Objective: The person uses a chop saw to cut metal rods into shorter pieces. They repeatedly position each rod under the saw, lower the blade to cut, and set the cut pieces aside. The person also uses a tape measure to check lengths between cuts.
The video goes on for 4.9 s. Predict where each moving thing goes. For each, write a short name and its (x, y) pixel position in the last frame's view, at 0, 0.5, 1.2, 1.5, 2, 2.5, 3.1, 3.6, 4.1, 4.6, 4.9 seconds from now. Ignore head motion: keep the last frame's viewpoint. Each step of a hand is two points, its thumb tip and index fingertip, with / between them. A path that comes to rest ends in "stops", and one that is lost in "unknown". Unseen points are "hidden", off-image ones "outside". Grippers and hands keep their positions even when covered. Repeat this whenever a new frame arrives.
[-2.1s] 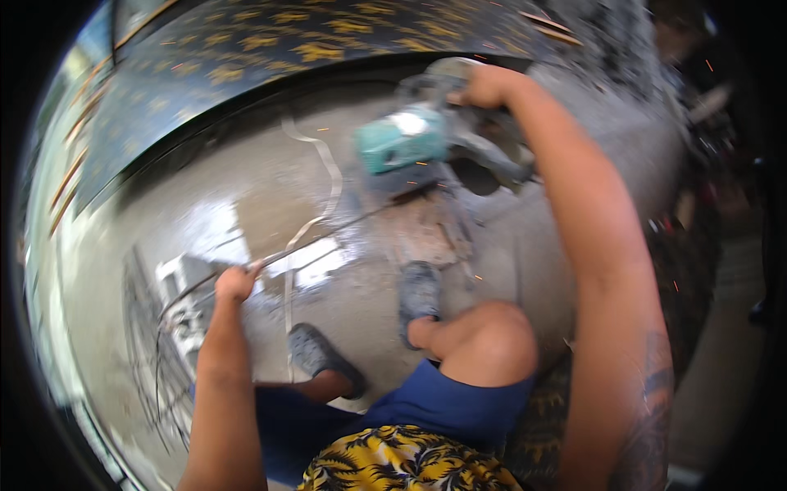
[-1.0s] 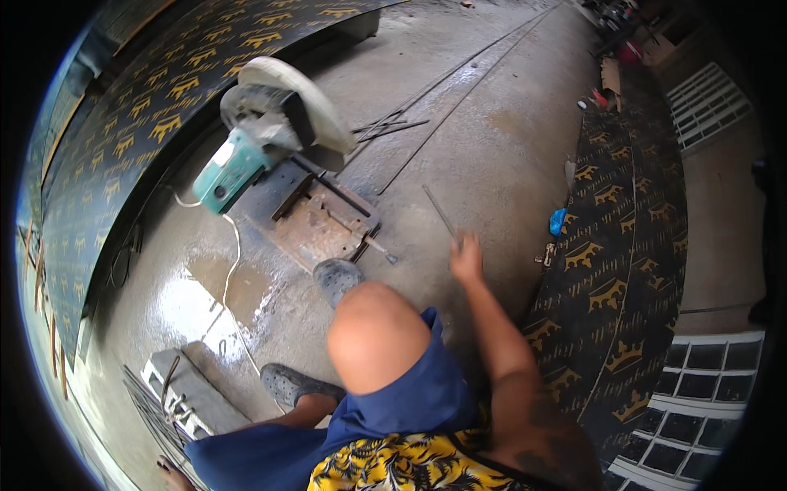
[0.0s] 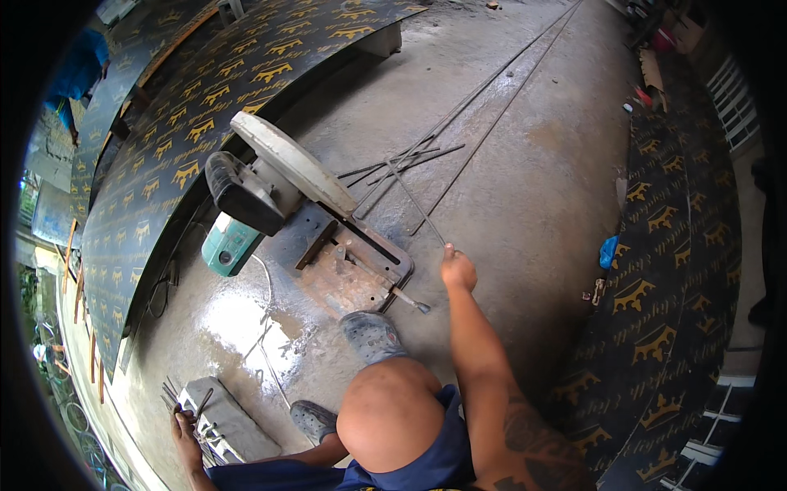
teal chop saw: (271, 200) (271, 200) (271, 200) (271, 200) (271, 200) (271, 200) (271, 200) (268, 187) (299, 210) (323, 218) (322, 221)
short metal rod: (419, 207) (411, 205) (458, 279) stops
long metal rod: (455, 113) (451, 114) (479, 171) (484, 165) (434, 196) (320, 236) (305, 255) (292, 275) (292, 283) (286, 290) (286, 292)
left hand: (179, 413)/(180, 404) (185, 411)/(190, 405) (191, 411)/(193, 403) (219, 408)/(217, 399) (361, 319)/(358, 337) (255, 333)/(254, 342) (244, 361)/(243, 367) (245, 363)/(245, 367) (240, 369)/(240, 374) stops
right hand: (450, 247)/(453, 260) (443, 241)/(447, 253) (440, 257)/(449, 265) (425, 252)/(433, 259) (344, 367)/(348, 374) (355, 354)/(353, 359) (222, 297)/(235, 284) (219, 173)/(246, 151) (267, 218)/(292, 186) (313, 244)/(332, 197) (308, 247)/(328, 200)

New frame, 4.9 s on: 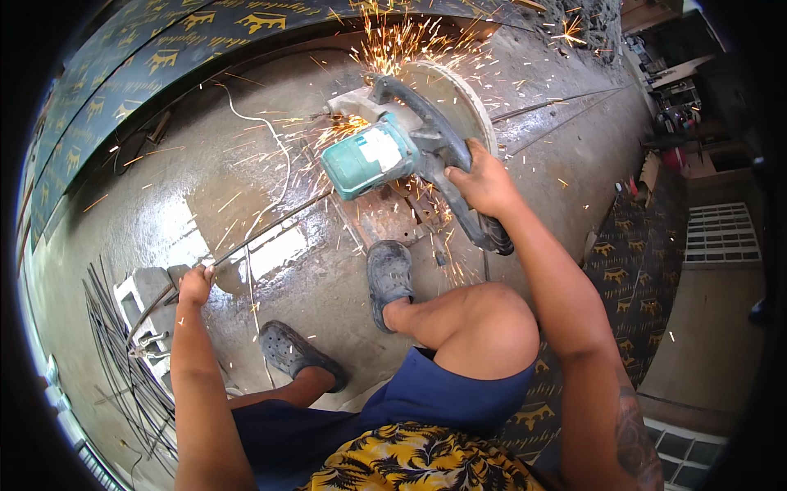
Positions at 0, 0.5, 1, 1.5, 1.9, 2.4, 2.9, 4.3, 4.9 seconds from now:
teal chop saw: (408, 147) (411, 147) (404, 143) (407, 96) (406, 92) (409, 92) (392, 85) stops
short metal rod: (486, 264) (486, 264) (486, 264) (486, 264) (486, 264) (486, 264) (486, 264) (469, 224) (476, 235)
long metal rod: (322, 196) (318, 198) (615, 116) (615, 116) (615, 116) (615, 116) (615, 116) (577, 167) (554, 153)
cut metal rod piece: hidden hidden (262, 228) (274, 227) (236, 251) (210, 486) hidden hidden hidden
left hand: (211, 268)/(205, 275) (212, 266)/(206, 271) (212, 265)/(206, 272) (212, 273)/(201, 287) (165, 306)/(152, 327) (202, 483)/(219, 490) (132, 418)/(131, 417) (158, 323)/(148, 291) (283, 325)/(270, 305)
right hand: (450, 171)/(472, 143) (450, 170)/(470, 140) (446, 174)/(468, 146) (416, 54)/(433, 62) (425, 57)/(446, 47) (444, 5)/outside (487, 247)/(499, 241) (475, 271)/(472, 274) (445, 191)/(437, 194)

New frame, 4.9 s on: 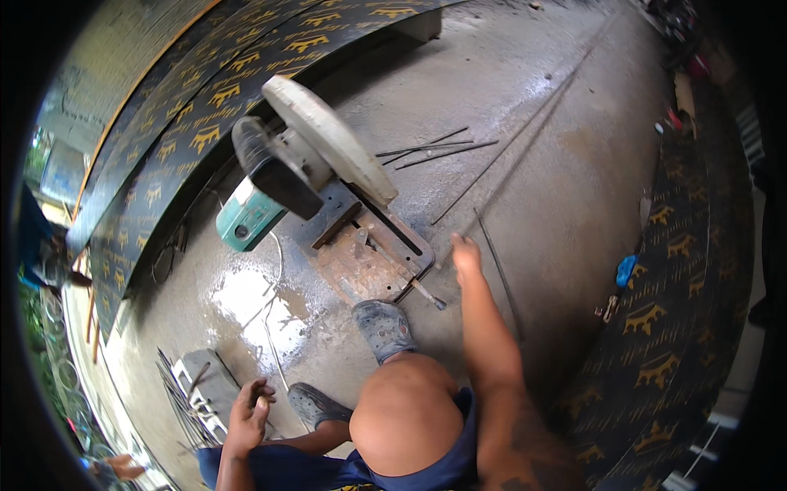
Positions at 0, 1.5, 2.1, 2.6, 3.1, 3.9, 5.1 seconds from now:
teal chop saw: (293, 169) (293, 169) (293, 169) (295, 164) (323, 185) (336, 203) (346, 205)
long metal rod: (523, 153) (307, 233) (300, 243) (301, 252) (287, 270) (289, 273) (496, 83)
left hand: (266, 395)/(263, 379) (291, 284)/(287, 294) (272, 313)/(268, 317) (254, 333)/(251, 335) stops
right hand: (454, 231)/(451, 236) (434, 321)/(440, 318) (251, 68)/(297, 78) (254, 137)/(286, 123) (311, 196)/(355, 158) (345, 232)/(383, 188) (363, 243)/(394, 202)

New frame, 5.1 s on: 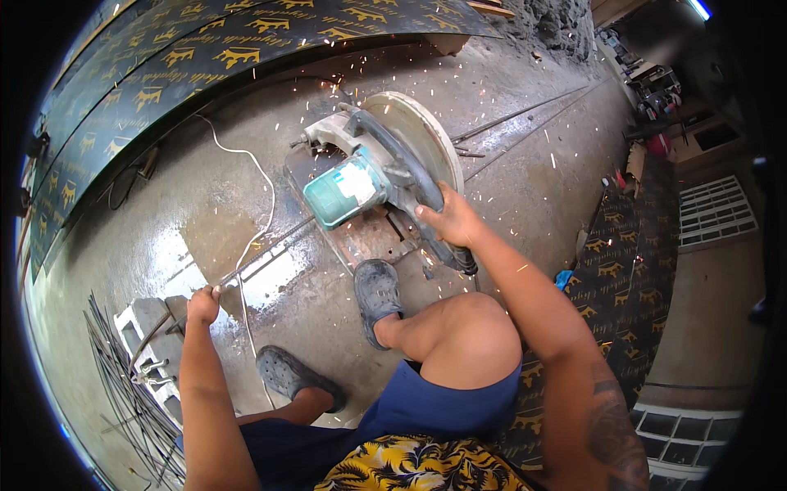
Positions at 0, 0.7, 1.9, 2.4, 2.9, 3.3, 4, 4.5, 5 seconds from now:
teal chop saw: (381, 174) (390, 121) (384, 126) stops
short metal rod: (477, 282) hidden (470, 252) (458, 198) (482, 251) (478, 263) stops
long metal rod: (516, 114) (516, 114) (516, 114) (510, 137) (522, 185) (514, 200) (505, 187) (378, 180) (324, 208)
cut metal rod piece: (264, 252) (225, 298) hidden hidden hidden hidden hidden hidden hidden
left hand: (217, 288)/(210, 294) (194, 328)/(185, 351) (112, 382)/(113, 385) (140, 326)/(134, 311) (155, 327)/(133, 308) (178, 335)/(158, 314) (416, 257)/(390, 264) (261, 244)/(250, 255) (236, 273)/(228, 279)
right hand: (417, 211)/(438, 186) (403, 84)/(422, 85) (461, 301)/(470, 301) (445, 237)/(442, 245) (469, 295)/(466, 304) (450, 254)/(454, 261) (369, 307)/(365, 317) (400, 285)/(389, 285) (449, 50)/(455, 67)

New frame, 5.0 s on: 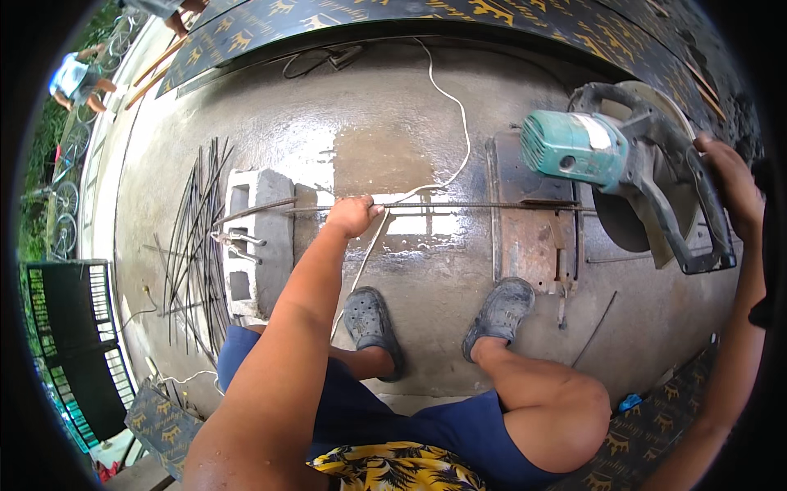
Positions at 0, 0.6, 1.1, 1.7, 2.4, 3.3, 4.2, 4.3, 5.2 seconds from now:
teal chop saw: (621, 160) (616, 171) (599, 193) (595, 202) (586, 206) (617, 140) stops
short metal rod: (596, 328) (596, 328) (596, 328) (596, 328) (596, 328) (596, 328) (591, 311) (598, 309) (583, 306)
long metal rod: (516, 205) (522, 205) (491, 204) (483, 203) (707, 231) (707, 231) (707, 231) (707, 231) (686, 280)
cut metal rod piece: hidden hidden hidden hidden (417, 205) (257, 241) hidden hidden hidden
left hand: (381, 209)/(368, 209) (362, 210)/(351, 210) (358, 206)/(348, 209) (358, 206)/(348, 208) (361, 206)/(349, 210) (190, 298)/(187, 317) (176, 229)/(180, 220) (188, 218)/(195, 207) (291, 217)/(288, 186)
right hand: (707, 134)/(697, 150) (652, 167)/(657, 166) (625, 238)/(647, 220) (621, 245)/(643, 223) (604, 262)/(627, 244) (703, 312)/(722, 290) (570, 349)/(574, 355) (576, 343)/(579, 349) (572, 346)/(566, 350)

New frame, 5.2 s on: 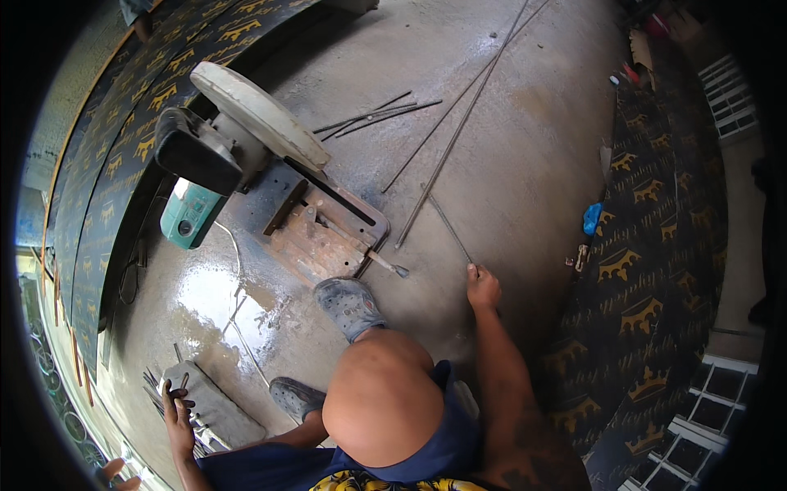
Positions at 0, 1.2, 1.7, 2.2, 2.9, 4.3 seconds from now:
teal chop saw: (231, 157) (231, 157) (231, 157) (229, 165) (260, 189) (271, 185)
short metal rod: (449, 227) (404, 263) stops
long metal rod: (462, 126) (297, 186) (251, 234) (227, 254) (227, 273) (224, 271)
left hand: (177, 397)/(168, 380) (265, 292)/(261, 311) (231, 318)/(228, 331) (226, 329)/(224, 340) (223, 340)/(220, 348) (220, 338)/(221, 349)
right hand: (473, 267)/(478, 271) (337, 316)/(329, 320) (237, 49)/(276, 70) (193, 151)/(223, 130) (285, 209)/(295, 213) (303, 209)/(325, 213)

